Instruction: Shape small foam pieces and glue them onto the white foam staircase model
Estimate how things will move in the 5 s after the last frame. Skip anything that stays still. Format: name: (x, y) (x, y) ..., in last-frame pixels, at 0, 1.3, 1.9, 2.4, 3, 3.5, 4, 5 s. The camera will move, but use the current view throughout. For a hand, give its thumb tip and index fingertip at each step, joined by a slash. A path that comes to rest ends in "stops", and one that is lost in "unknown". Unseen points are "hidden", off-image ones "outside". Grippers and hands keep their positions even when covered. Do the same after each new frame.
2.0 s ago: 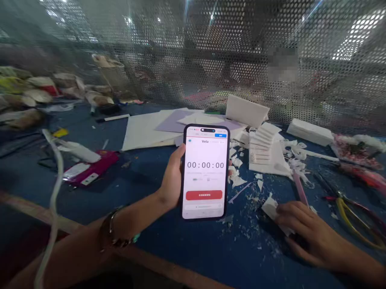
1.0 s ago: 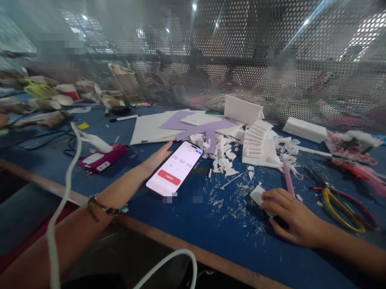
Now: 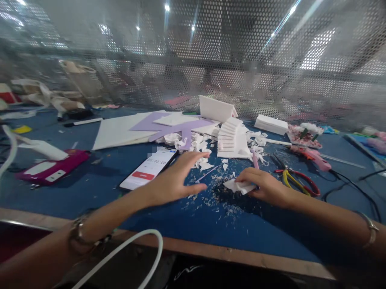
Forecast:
thin white sheet strip: (239, 186) (238, 196) (242, 195) (243, 197) (240, 196) (239, 192) (239, 192) (237, 196)
left hand: (205, 186)/(210, 155) (229, 198)/(232, 202) (231, 206)/(233, 208) (224, 213)/(232, 211) (228, 209)/(227, 209) (226, 209)/(223, 213) (224, 204)/(221, 205) (224, 208)/(226, 205)
right hand: (249, 189)/(236, 185) (247, 197)/(244, 198) (253, 190)/(249, 188) (257, 184)/(254, 182) (252, 204)/(247, 196) (233, 211)/(232, 212) (234, 211)/(235, 212) (245, 192)/(243, 195)

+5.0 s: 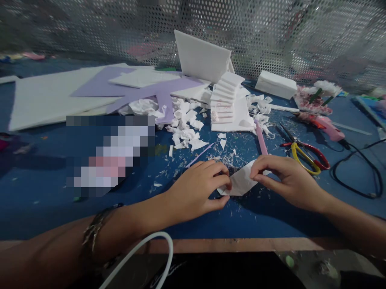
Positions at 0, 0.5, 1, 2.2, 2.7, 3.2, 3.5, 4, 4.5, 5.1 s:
thin white sheet strip: (242, 181) (246, 178) (245, 175) (227, 141) (227, 158) (225, 157) (225, 158) (225, 164) (225, 161) (226, 161)
left hand: (226, 194)/(228, 190) (227, 196)/(228, 191) (225, 197)/(225, 191) (227, 165)/(222, 161) (224, 190)/(223, 186) (223, 192)/(222, 188) (227, 193)/(225, 187) (125, 123)/(135, 126) (225, 199)/(223, 180) (222, 184)/(221, 185)
right hand: (254, 177)/(251, 181) (223, 118)/(206, 103) (238, 209)/(234, 191) unknown

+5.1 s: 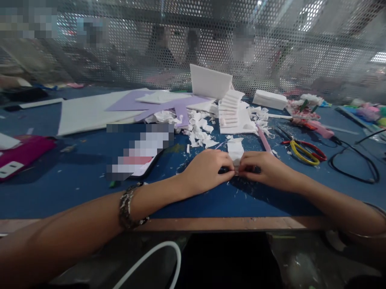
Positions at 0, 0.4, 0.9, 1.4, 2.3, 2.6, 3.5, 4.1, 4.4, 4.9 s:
thin white sheet strip: (236, 153) (235, 152) (235, 152) (235, 152) (235, 150) (235, 150) (239, 155) (240, 158) (242, 159) (242, 165)
left hand: (234, 172)/(232, 175) (233, 172)/(231, 172) (233, 173)/(232, 173) (232, 172)/(229, 174) (237, 174)/(232, 171) (238, 161)/(239, 163) (240, 154)/(239, 157) (241, 156)/(240, 160) (240, 158)/(241, 159) (245, 160)/(242, 162)
right hand: (241, 174)/(239, 177) (240, 173)/(240, 176) (241, 174)/(241, 176) (241, 173)/(240, 176) (241, 170)/(238, 173) (243, 162)/(242, 161) (242, 157)/(246, 158) (244, 159)/(245, 160) (244, 157)/(248, 158) (245, 160)/(248, 158)

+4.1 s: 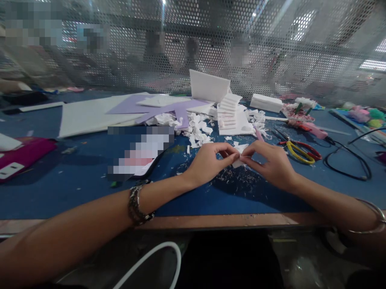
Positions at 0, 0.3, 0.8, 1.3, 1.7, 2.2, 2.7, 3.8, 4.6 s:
thin white sheet strip: (239, 157) (241, 158) (241, 163) (240, 161) (240, 161) (241, 164) (245, 158) (250, 165) (252, 169)
left hand: (240, 155)/(239, 159) (239, 156)/(241, 158) (244, 158)/(241, 160) (243, 154)/(239, 158) (245, 156)/(240, 161) (244, 156)/(242, 160) (245, 158)/(244, 158) (246, 157)/(242, 156) (246, 162)/(245, 162)
right hand: (243, 158)/(244, 159) (243, 156)/(247, 157) (244, 158)/(247, 157) (247, 160)/(240, 153) (248, 160)/(242, 159) (247, 161)/(247, 161) (246, 157)/(246, 154) (248, 157)/(248, 157) (247, 163)/(254, 161)

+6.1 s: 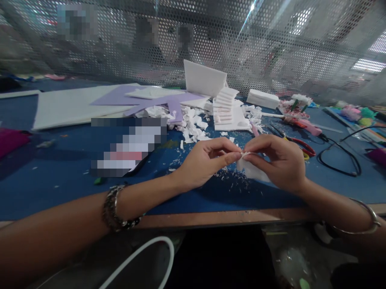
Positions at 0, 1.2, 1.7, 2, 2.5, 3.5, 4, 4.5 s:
thin white sheet strip: (251, 167) (252, 167) (255, 169) (254, 167) (252, 160) (257, 163) stops
left hand: (244, 156)/(241, 158) (242, 152)/(243, 156) (246, 159)/(247, 160) (244, 151)/(245, 148) unknown
right hand: (243, 158)/(246, 157) (245, 155)/(249, 156) (246, 158)/(246, 152) (248, 155)/(248, 154) (245, 149)/(245, 148) (250, 149)/(246, 143) (255, 153)/(248, 150) (251, 152)/(252, 149)

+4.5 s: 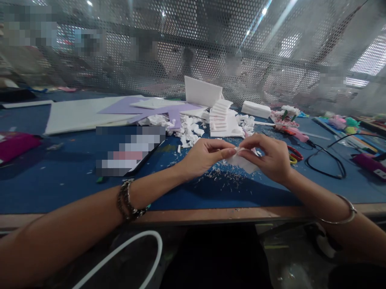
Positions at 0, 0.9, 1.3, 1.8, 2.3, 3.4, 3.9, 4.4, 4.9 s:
left hand: (236, 152)/(238, 156) (235, 152)/(243, 150) (237, 155)/(236, 152) (237, 154)/(239, 151) (237, 153)/(239, 152) (241, 158)/(241, 156) (237, 152)/(241, 150) (235, 150)/(238, 149) (237, 152)/(233, 149)

